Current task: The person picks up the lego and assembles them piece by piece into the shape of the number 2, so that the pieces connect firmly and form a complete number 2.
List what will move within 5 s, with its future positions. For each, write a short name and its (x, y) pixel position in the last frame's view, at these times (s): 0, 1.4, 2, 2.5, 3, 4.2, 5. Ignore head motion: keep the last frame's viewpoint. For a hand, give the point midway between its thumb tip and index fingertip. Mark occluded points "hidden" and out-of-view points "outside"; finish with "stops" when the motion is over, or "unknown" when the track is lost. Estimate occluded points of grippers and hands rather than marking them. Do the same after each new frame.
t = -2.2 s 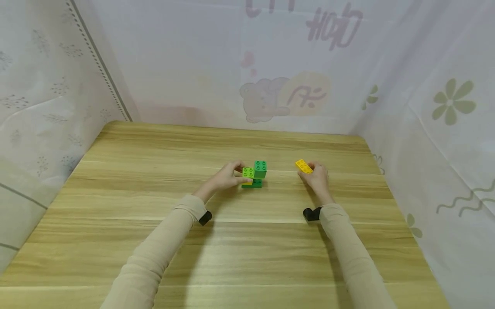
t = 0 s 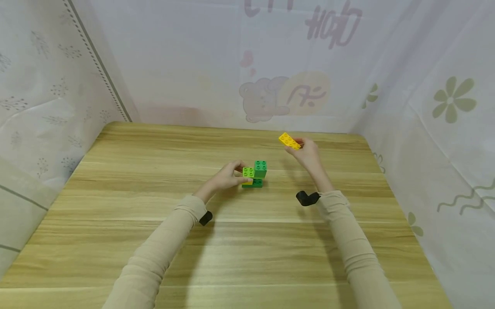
flat yellow lego piece: (290, 142) (260, 150) (254, 161) stops
right hand: (284, 143) (253, 152) (247, 163) stops

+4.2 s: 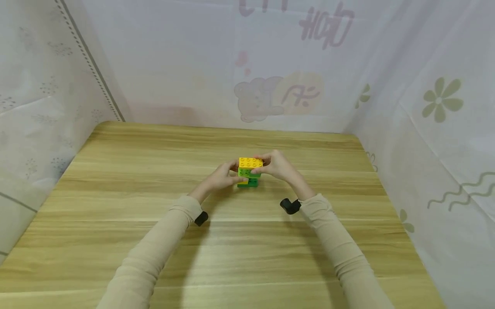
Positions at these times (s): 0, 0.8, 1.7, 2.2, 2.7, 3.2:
left hand: (239, 175) (239, 175) (240, 175) (240, 175) (240, 176) (235, 185)

